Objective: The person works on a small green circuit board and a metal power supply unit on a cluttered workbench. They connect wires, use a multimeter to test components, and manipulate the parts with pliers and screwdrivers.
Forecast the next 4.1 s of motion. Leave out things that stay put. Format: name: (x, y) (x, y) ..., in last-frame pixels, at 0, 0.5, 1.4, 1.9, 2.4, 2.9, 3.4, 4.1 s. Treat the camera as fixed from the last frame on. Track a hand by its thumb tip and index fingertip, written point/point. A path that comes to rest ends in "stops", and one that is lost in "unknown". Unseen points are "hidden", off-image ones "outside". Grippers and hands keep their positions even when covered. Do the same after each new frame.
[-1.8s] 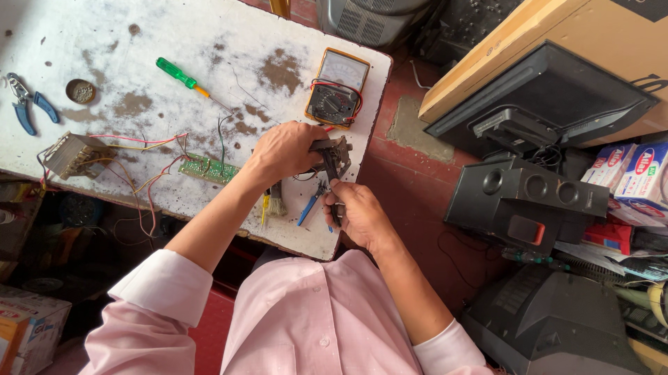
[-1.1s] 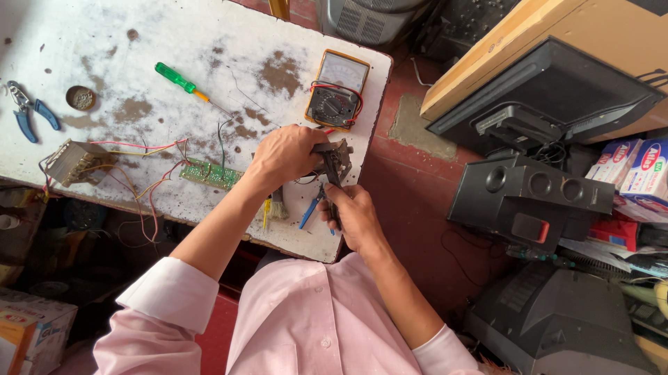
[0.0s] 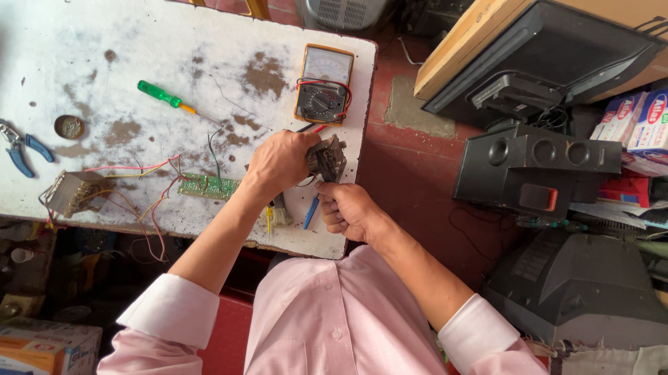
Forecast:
dark metal pliers: (327, 174) (328, 177) (325, 199) (328, 191) (329, 191) (330, 185) (327, 185) (332, 186)
right hand: (318, 184)/(337, 198) (318, 190)/(336, 202) (332, 187)/(307, 195) (336, 178)/(307, 189) (335, 179)/(309, 190) (329, 182)/(328, 200) (330, 180)/(318, 197) (317, 200)/(331, 203)

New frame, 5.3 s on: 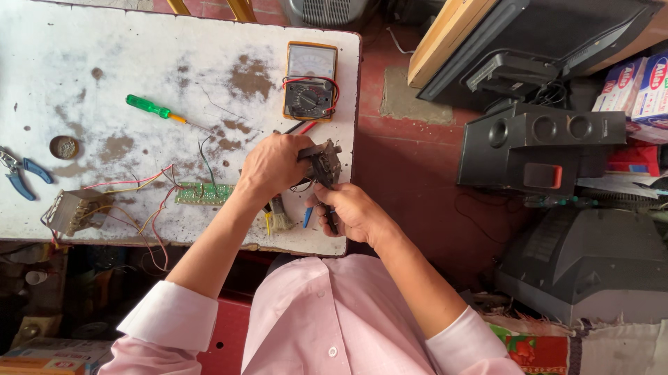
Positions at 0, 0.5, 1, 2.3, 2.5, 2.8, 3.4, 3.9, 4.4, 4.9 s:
open metal power supply case with wires: (315, 165) (316, 167) (317, 167) (323, 168) (323, 169) (303, 162) (293, 151) stops
dark metal pliers: (326, 187) (324, 184) (323, 180) (323, 182) (324, 183) (330, 194) (292, 226) (190, 307) (223, 230) (200, 219)
wooden tool drawer: hidden hidden hidden hidden hidden hidden hidden hidden (149, 208) (167, 225)
left hand: (304, 165)/(308, 151) (303, 166)/(311, 152) (297, 169)/(309, 156) (300, 171)/(308, 159) (298, 173)/(308, 159) (289, 145)/(299, 131) (233, 172)/(229, 189) (188, 295)/(199, 285) (148, 204)/(153, 209) (174, 247)/(173, 243)
right hand: (317, 184)/(313, 204) (312, 185)/(325, 207) (315, 199)/(333, 207) (310, 188)/(324, 211) (310, 190)/(324, 212) (325, 211)/(330, 223) (296, 247)/(296, 248) (205, 313)/(196, 300) (227, 240)/(230, 236) (197, 234)/(203, 213)

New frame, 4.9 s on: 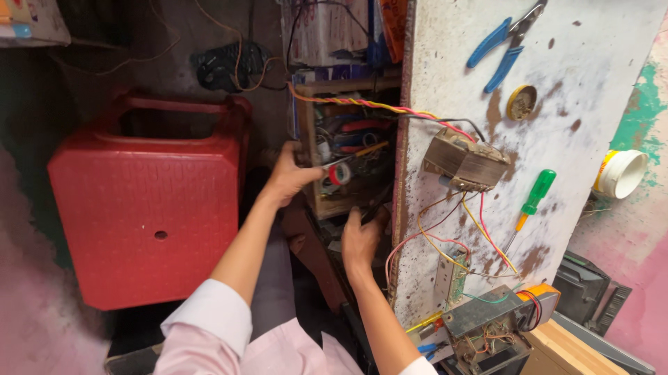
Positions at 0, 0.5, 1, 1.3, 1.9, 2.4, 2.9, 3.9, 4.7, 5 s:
wooden tool drawer: (344, 146) (339, 148) (338, 149) (337, 150) (335, 150) (346, 145) (365, 137) hidden hidden hidden
red-handled combination pliers: (360, 126) (360, 126) (354, 155) (354, 172) (342, 158) (336, 208) (342, 196) outside outside outside
left hand: (324, 170)/(307, 141) (307, 174)/(293, 144) (310, 175)/(293, 144) (310, 175)/(292, 143) (311, 173)/(287, 145) (328, 169)/(305, 138) (341, 146)/(343, 134) (304, 225)/(302, 223) outside outside
right hand: (356, 209)/(377, 203) (343, 165)/(359, 150) (348, 150)/(356, 146) (366, 178)/(368, 179) (337, 194)/(330, 181) (321, 227)/(322, 222) (332, 238)/(338, 236) outside outside outside

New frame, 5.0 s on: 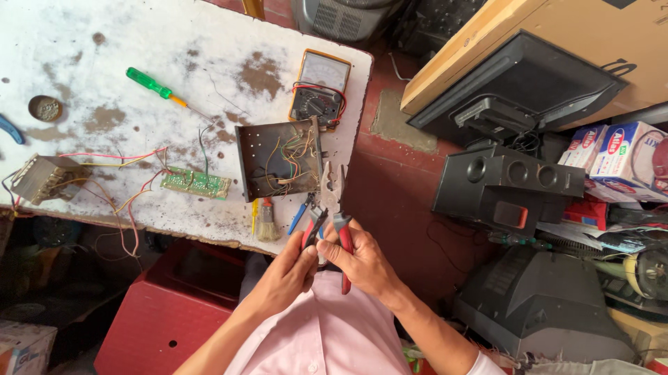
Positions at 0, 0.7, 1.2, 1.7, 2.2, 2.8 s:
open metal power supply case with wires: (280, 158) (280, 158) (280, 158) (280, 158) (294, 162) (292, 165)
red-handled combination pliers: (329, 217) (334, 207) (345, 181) (317, 137) (280, 117) (283, 123)
left hand: (316, 250)/(321, 249) (317, 220)/(320, 206) (331, 176)/(353, 170) (300, 171)/(298, 169) (289, 138)/(289, 110) (285, 141)/(283, 126)
right hand: (322, 243)/(324, 249) (343, 244)/(340, 219) (380, 208)/(392, 137) (352, 148)/(347, 83) (303, 122)/(272, 79) (308, 124)/(274, 92)

